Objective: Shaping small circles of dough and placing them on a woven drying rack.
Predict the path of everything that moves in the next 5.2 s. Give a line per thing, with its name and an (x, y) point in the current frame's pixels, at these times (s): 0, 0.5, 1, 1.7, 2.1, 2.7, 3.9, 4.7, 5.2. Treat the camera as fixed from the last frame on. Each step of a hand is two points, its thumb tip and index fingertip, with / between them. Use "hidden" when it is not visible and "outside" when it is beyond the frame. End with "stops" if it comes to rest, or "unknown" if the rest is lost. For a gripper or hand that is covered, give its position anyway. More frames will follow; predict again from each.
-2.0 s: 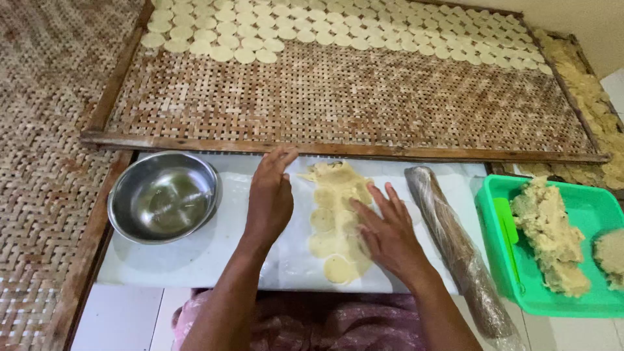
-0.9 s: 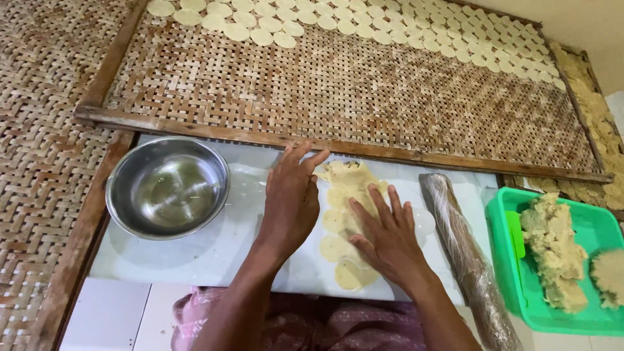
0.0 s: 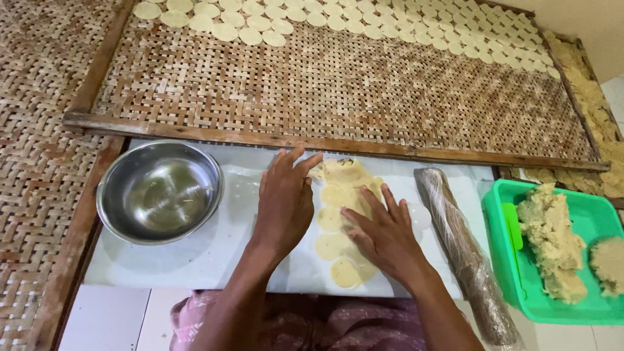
left hand: (304, 183)/(318, 156) (308, 183)/(320, 155) (312, 183)/(322, 157) (311, 182)/(318, 156) (311, 181)/(320, 157) (316, 182)/(323, 156) (323, 183)/(324, 154) (324, 187)/(323, 157) (326, 187)/(325, 157)
right hand: (352, 235)/(345, 211) (363, 209)/(360, 201) (378, 176)/(371, 169) (394, 208)/(392, 183) (347, 312)/(368, 269) (346, 310)/(370, 268) (370, 268)/(394, 238) (370, 245)/(385, 214) (366, 268)/(380, 232)

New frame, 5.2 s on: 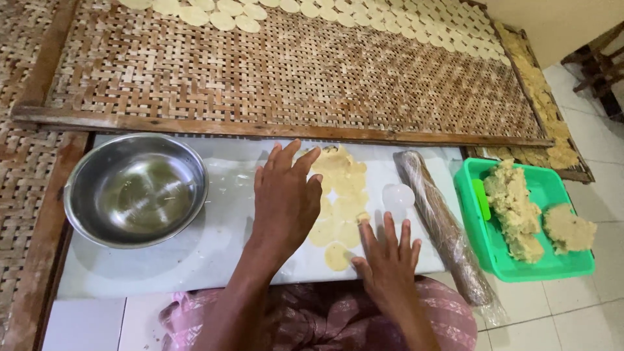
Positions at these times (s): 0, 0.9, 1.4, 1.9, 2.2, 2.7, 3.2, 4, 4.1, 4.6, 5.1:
right hand: (354, 258)/(366, 222) (359, 236)/(373, 205) (358, 194)/(374, 167) (375, 200)/(376, 177) (366, 194)/(367, 168) (356, 176)/(345, 155) (348, 162)/(341, 142) (345, 253)/(345, 215) (340, 254)/(337, 215) (342, 257)/(338, 219) (341, 257)/(335, 219)

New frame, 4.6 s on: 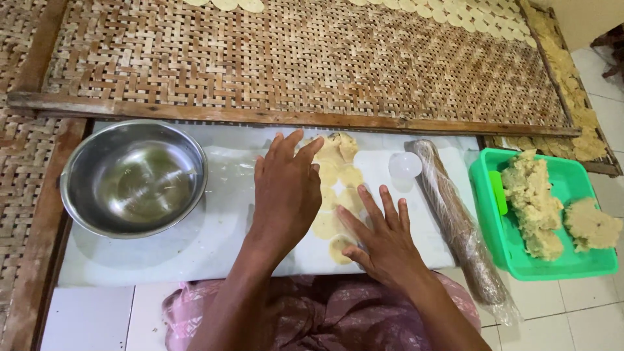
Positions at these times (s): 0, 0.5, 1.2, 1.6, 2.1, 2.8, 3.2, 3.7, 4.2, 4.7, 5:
right hand: (341, 251)/(338, 211) (340, 251)/(335, 211) (340, 251)/(334, 212) (349, 247)/(348, 214) (335, 256)/(341, 207) (335, 253)/(339, 207) (354, 237)/(346, 225) (342, 242)/(334, 214) (359, 233)/(356, 219) (361, 236)/(361, 228) (354, 238)/(352, 230)

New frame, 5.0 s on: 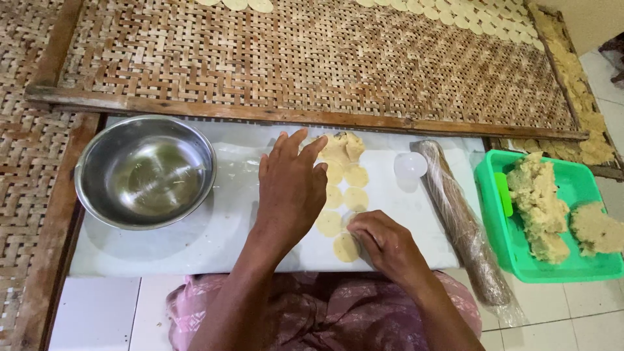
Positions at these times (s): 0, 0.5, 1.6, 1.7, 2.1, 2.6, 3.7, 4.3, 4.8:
right hand: (354, 235)/(352, 226) (367, 222)/(363, 213) (348, 236)/(350, 227) (352, 229)/(353, 220) (367, 217)/(366, 207) (362, 226)/(358, 220) (453, 156)/(452, 154) (368, 148)/(372, 143) (385, 217)/(372, 190)

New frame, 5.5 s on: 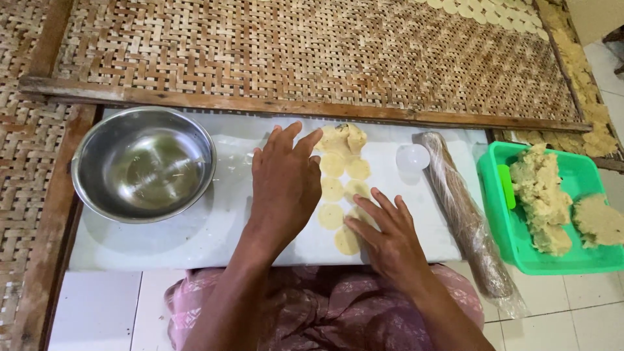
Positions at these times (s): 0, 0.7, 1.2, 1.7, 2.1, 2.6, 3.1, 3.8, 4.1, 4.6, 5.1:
right hand: (361, 237)/(347, 221) (366, 238)/(346, 215) (374, 232)/(357, 223) (389, 147)/(380, 138) (366, 144)/(364, 133) (380, 139)/(368, 130) (381, 131)/(370, 141) (425, 128)/(373, 120) (383, 141)/(358, 126) (378, 151)/(365, 131) (410, 138)/(379, 132)

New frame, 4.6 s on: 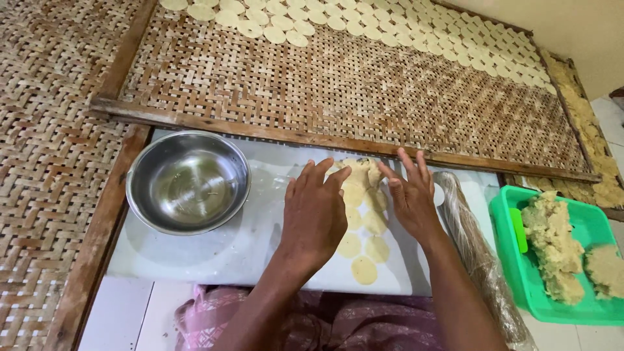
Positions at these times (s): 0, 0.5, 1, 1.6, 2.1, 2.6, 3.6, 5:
left hand: (338, 195)/(345, 169) (337, 193)/(344, 169) (347, 181)/(359, 160) (413, 271)/(426, 246) (398, 254)/(418, 240) (366, 203)/(337, 165) (358, 169)/(346, 139) (353, 177)/(362, 150)
right hand: (393, 183)/(380, 164) (422, 173)/(393, 166) (385, 182)/(380, 166) (194, 274)/(179, 224) (209, 261)/(194, 234) (363, 212)/(350, 190) (407, 241)/(408, 242) (388, 243)/(376, 226)

